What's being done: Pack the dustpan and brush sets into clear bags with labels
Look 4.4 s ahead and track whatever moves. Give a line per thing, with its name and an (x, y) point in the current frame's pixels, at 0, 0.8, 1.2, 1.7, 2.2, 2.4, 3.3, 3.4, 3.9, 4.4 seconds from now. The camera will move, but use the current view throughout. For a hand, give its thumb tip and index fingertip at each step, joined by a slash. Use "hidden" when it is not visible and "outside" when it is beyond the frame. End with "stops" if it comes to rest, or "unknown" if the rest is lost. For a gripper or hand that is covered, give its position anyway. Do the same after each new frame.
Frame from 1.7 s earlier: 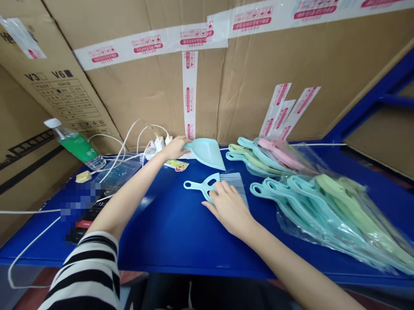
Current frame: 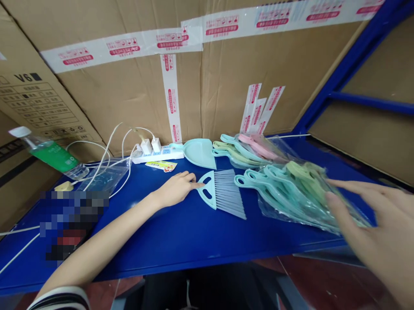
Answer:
green dustpan: (314, 183) (325, 196) (203, 223) (178, 226) (181, 232) (181, 232) (179, 240) (175, 240) (151, 250) (163, 227)
green brush with gray bristles: hidden (326, 194) (200, 220) (174, 226) (176, 233) (176, 232) (173, 241) (167, 241) (144, 250) (153, 227)
yellow paper label: hidden hidden (215, 210) (191, 219) (193, 227) (193, 226) (194, 231) (197, 224) (159, 171) (163, 171)
clear plastic bag: (320, 184) (329, 198) (204, 231) (177, 236) (184, 238) (183, 239) (175, 246) (169, 245) (156, 245) (154, 230)
left hand: (188, 185)/(204, 186) (230, 226)/(239, 193) (174, 230)/(181, 221) (139, 238)/(151, 230) (154, 247)/(156, 243) (154, 250)/(154, 244) (147, 259)/(150, 247) (139, 262)/(143, 250) (117, 275)/(122, 259) (124, 245)/(124, 232)
right hand: (327, 188)/(321, 182) (340, 225)/(327, 202) (214, 248)/(201, 237) (207, 252)/(202, 256) (233, 227)/(235, 239) (220, 239)/(209, 235) (202, 233)/(187, 210) (202, 224)/(188, 203) (165, 168)/(153, 162) (178, 204)/(173, 199)

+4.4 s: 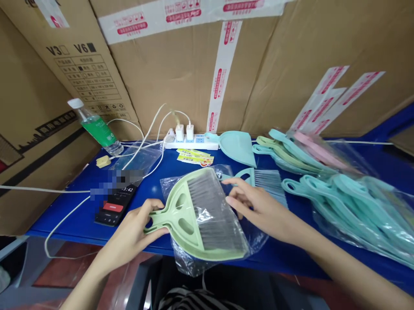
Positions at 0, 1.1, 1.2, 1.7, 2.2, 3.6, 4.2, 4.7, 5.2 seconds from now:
green dustpan: (202, 215) (250, 201) (258, 203) (257, 218) (245, 219) (238, 143) stops
green brush with gray bristles: (195, 214) (252, 192) (261, 192) (256, 208) (248, 212) (265, 204) (247, 194) (254, 190) (258, 177)
clear plastic bag: (212, 220) (198, 179) (168, 160) (148, 157) (138, 159) stops
left hand: (166, 224)/(163, 211) (171, 196)/(191, 189) (151, 182)/(170, 172) (129, 180)/(139, 165) (201, 207)/(201, 179) (219, 139)/(217, 135) (229, 136)/(229, 133) (221, 137)/(224, 135) (242, 144)/(251, 139)
right hand: (225, 196)/(216, 189) (286, 202)/(260, 181) (294, 204)/(269, 182) (292, 218)/(271, 196) (282, 219)/(253, 196) (245, 211)/(246, 209) (221, 206)/(226, 195) (230, 198)/(234, 191) outside/(388, 211)

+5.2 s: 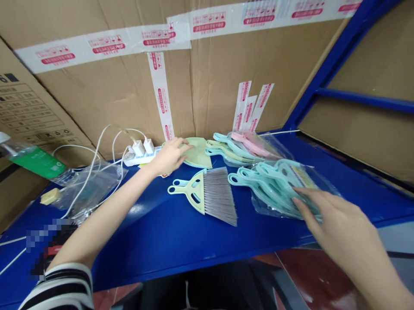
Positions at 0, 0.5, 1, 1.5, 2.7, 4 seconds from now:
light blue dustpan: (292, 179) (307, 193) (223, 217) (149, 240) (112, 238) (189, 203)
light blue hand brush: (291, 177) (303, 190) (221, 214) (154, 237) (117, 237) (188, 194)
yellow paper label: (305, 179) (321, 192) (237, 218) (164, 238) (145, 174) (151, 174)
clear plastic bag: (304, 183) (314, 197) (224, 234) (137, 255) (118, 246) (105, 184)
left hand: (187, 155)/(195, 148) (276, 183)/(268, 174) (187, 223)/(188, 203) (122, 254)/(132, 231) (74, 273)/(84, 246) (88, 217)/(113, 199)
right hand: (291, 198)/(283, 189) (331, 207)/(315, 196) (251, 208)/(243, 201) (193, 214)/(187, 220) (154, 167)/(145, 168) (208, 202)/(204, 192)

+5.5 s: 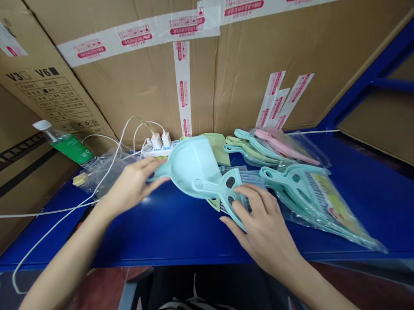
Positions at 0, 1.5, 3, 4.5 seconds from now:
light blue dustpan: (193, 165) (216, 147) stops
light blue hand brush: (239, 194) (221, 184) stops
light blue dustpan: (312, 194) (312, 194) (186, 215) (167, 230)
light blue hand brush: (309, 190) (309, 190) (180, 216) (160, 232)
yellow paper label: (335, 201) (335, 201) (197, 211) (181, 231)
clear plastic bag: (327, 205) (327, 205) (184, 225) (158, 244)
left hand: (171, 175)/(170, 162) (212, 157)/(206, 158) (148, 228)/(153, 205) (120, 248)/(126, 223)
right hand: (223, 210)/(227, 209) (290, 198)/(283, 193) (226, 212)/(220, 210) (181, 221)/(169, 223)

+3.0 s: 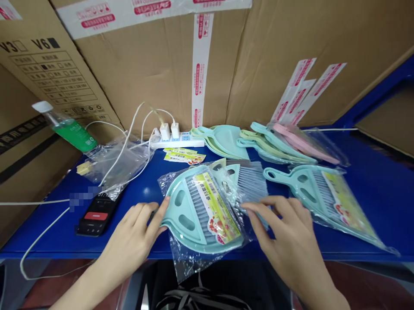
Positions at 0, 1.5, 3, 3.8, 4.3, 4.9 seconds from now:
light blue dustpan: (202, 209) (171, 229) (184, 213) (252, 195) (257, 216) (259, 206)
light blue hand brush: (196, 210) (169, 229) (183, 209) (244, 184) (242, 202) (241, 193)
yellow paper label: (215, 207) (198, 225) (184, 155) stops
clear plastic bag: (204, 220) (170, 246) (186, 232) (143, 157) (128, 164) (128, 164)
left hand: (165, 223)/(169, 199) (135, 243)/(143, 217) (146, 220)/(158, 192) (127, 179)/(149, 168) (167, 186)/(161, 156) (225, 212)/(217, 186)
right hand: (250, 208)/(242, 206) (200, 216)/(185, 218) (214, 207)/(206, 199) (272, 199)/(256, 179) (279, 217)/(250, 191) (252, 229)/(246, 225)

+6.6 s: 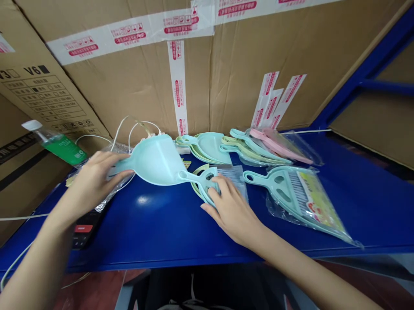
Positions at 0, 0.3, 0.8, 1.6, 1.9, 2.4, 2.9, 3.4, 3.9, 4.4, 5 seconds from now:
light blue dustpan: (156, 160) (149, 150) (187, 140) (220, 145) (212, 144) (217, 145) stops
light blue hand brush: (219, 189) (223, 185) (227, 188) stops
bagged blue dustpan and brush set: (295, 194) (295, 194) (295, 194) (295, 194) (295, 194) (298, 192) (274, 211) (192, 209) (180, 216) (162, 225) (141, 224)
yellow paper label: (317, 198) (317, 198) (317, 198) (317, 198) (317, 198) (323, 186) (296, 208) (204, 202) (190, 209) (175, 213) (165, 162)
left hand: (137, 169)/(132, 161) (129, 162)/(123, 152) (166, 140)/(161, 135) (205, 142)/(204, 139) (195, 139)/(197, 137) (259, 176)/(262, 168) (242, 203)/(244, 182) (150, 223)/(162, 196) (137, 233)/(148, 203) (115, 243)/(126, 212) (93, 251)/(106, 222)
right hand: (201, 201)/(207, 195) (205, 200)/(211, 195) (242, 155)/(237, 144) (254, 150)/(248, 145) (277, 155)/(271, 141) (313, 206)/(302, 199) (326, 233)/(322, 241) (232, 209)/(228, 210) (207, 208)/(205, 214) (182, 218)/(175, 212) (176, 161)/(163, 156)

